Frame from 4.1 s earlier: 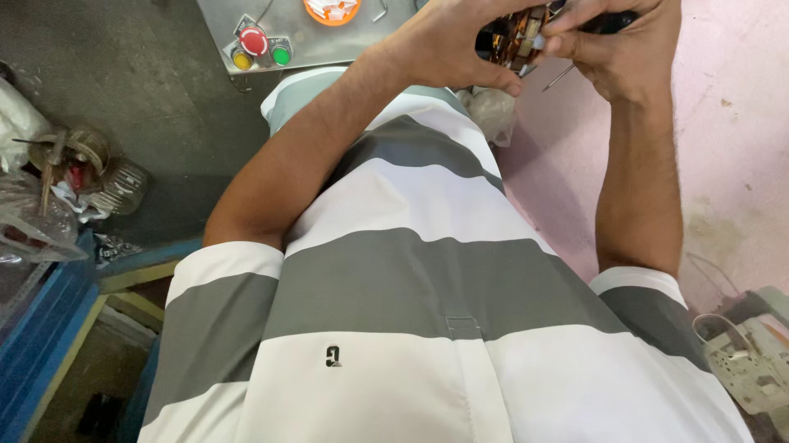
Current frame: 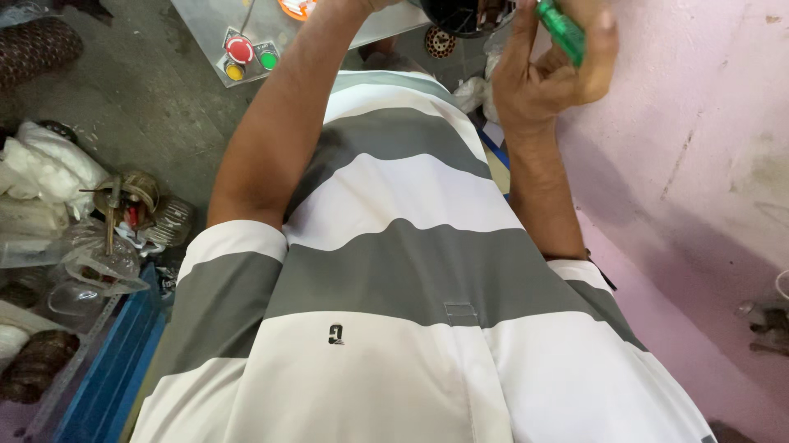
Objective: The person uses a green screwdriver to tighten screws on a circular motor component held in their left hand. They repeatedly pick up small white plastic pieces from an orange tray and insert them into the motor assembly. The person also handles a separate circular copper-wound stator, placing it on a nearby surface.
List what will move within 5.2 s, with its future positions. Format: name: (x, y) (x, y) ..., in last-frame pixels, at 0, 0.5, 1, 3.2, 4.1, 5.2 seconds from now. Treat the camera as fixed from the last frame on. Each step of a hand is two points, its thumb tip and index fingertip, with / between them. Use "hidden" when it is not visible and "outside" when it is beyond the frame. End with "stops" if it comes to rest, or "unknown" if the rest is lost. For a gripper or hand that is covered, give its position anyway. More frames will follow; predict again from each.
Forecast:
green-handled screwdriver: (557, 27) (581, 28) (627, 6) (500, 63) (493, 83) (514, 95)
copper-wound stator with shaft: hidden hidden outside (560, 24) stops
right hand: (530, 4)/(608, 29) (552, 6)/(601, 46) outside/(713, 6) (472, 52)/(475, 25) (459, 56)/(456, 37) (488, 69)/(491, 67)

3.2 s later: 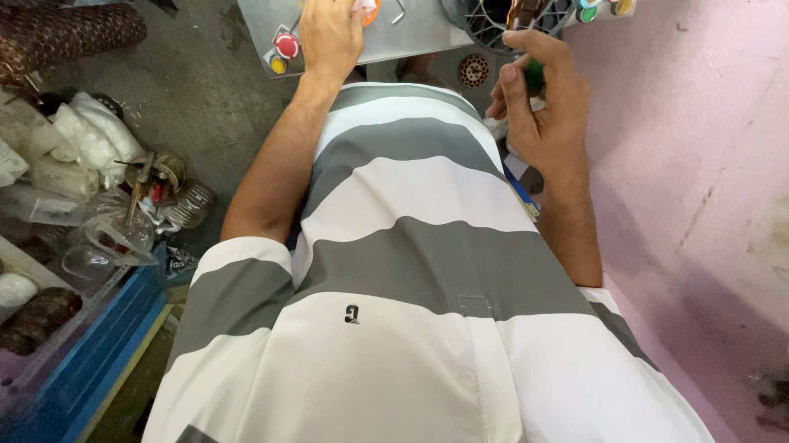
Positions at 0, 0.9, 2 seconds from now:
green-handled screwdriver: (533, 76) (524, 93) (543, 105)
right hand: (508, 64)/(513, 41) (496, 66)/(496, 48) (521, 80)/(525, 76)

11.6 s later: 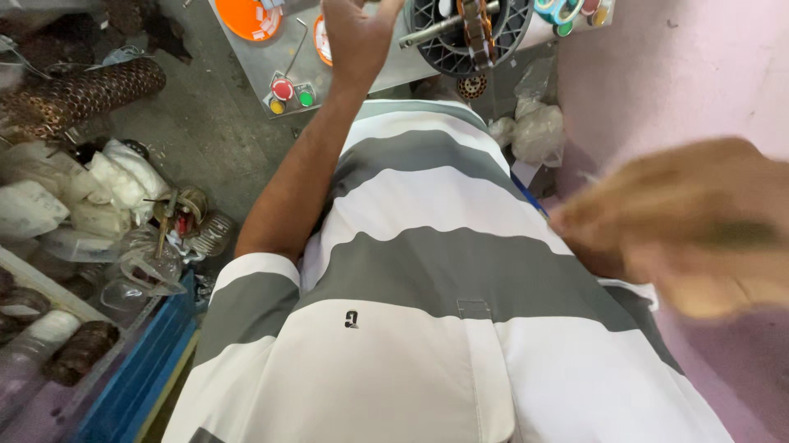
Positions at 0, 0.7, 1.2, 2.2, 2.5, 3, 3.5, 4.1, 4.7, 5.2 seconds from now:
green-handled screwdriver: (737, 234) (518, 81) (518, 78) (491, 88) (495, 86) (519, 79) (579, 74) (535, 102) (527, 110) (550, 67)
small white plastic piece: hidden hidden hidden (443, 61) (446, 72) (464, 71) (530, 52) (481, 80) (484, 81) (513, 27)
small white plastic piece: hidden hidden hidden hidden hidden hidden (436, 41) (370, 24) hidden hidden
right hand: (618, 170)/(611, 177) outside/(528, 12) (538, 16)/(528, 25) (449, 61)/(444, 48) (454, 67)/(464, 63) (466, 78)/(485, 61) (531, 53)/(551, 42) (485, 87)/(495, 72) (488, 81)/(498, 74) (509, 33)/(525, 24)

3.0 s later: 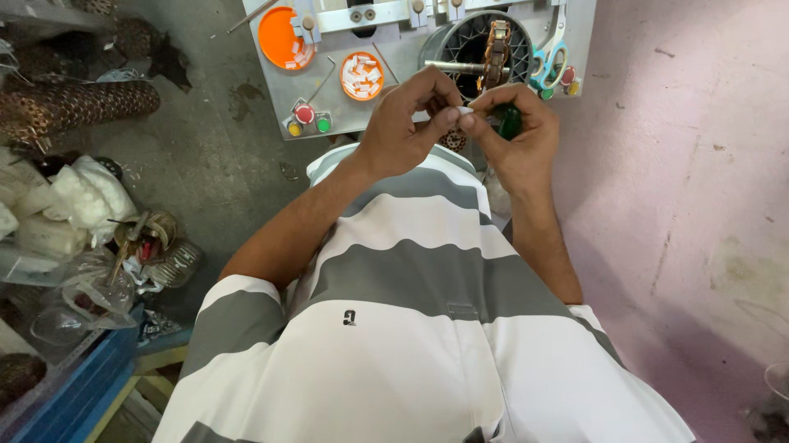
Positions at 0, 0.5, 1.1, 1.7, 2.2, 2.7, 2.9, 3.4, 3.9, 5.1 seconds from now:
green-handled screwdriver: (508, 122) (555, 122) (520, 142) (514, 147) (532, 116) (524, 120) (522, 125) (523, 116) (522, 115) (533, 121)
copper-wound stator with shaft: (496, 57) (496, 57) (496, 57) (496, 57) (486, 73) (488, 72) (489, 71) (484, 71) (478, 69) (481, 92)
small white plastic piece: (464, 111) (516, 102) (476, 121) (479, 121) (502, 82) (504, 79) (505, 85) (501, 83) (498, 87) hidden
small white plastic piece: hidden (434, 92) (380, 72) hidden hidden hidden hidden hidden hidden hidden
left hand: (459, 110)/(450, 102) (423, 89)/(420, 87) (388, 84)/(386, 68) (472, 123)/(472, 109) (477, 87)/(467, 73) unknown
right hand: (464, 118)/(481, 105) (517, 103)/(533, 96) (478, 127)/(488, 115) (482, 122)/(491, 117) (499, 87)/(512, 80) (504, 88)/(514, 82) (504, 92)/(514, 87) (503, 91)/(508, 84) (503, 94)/(505, 86) (505, 97)/(512, 92)

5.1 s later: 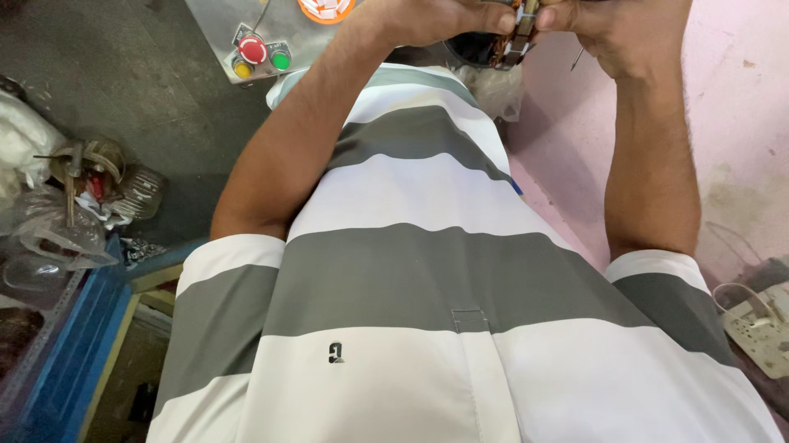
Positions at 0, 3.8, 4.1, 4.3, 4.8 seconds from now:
copper-wound stator with shaft: (518, 30) hidden outside stops
right hand: (543, 13)/(555, 5) outside (478, 119)/(456, 106) (401, 90)/(417, 100) (408, 97)/(424, 100)

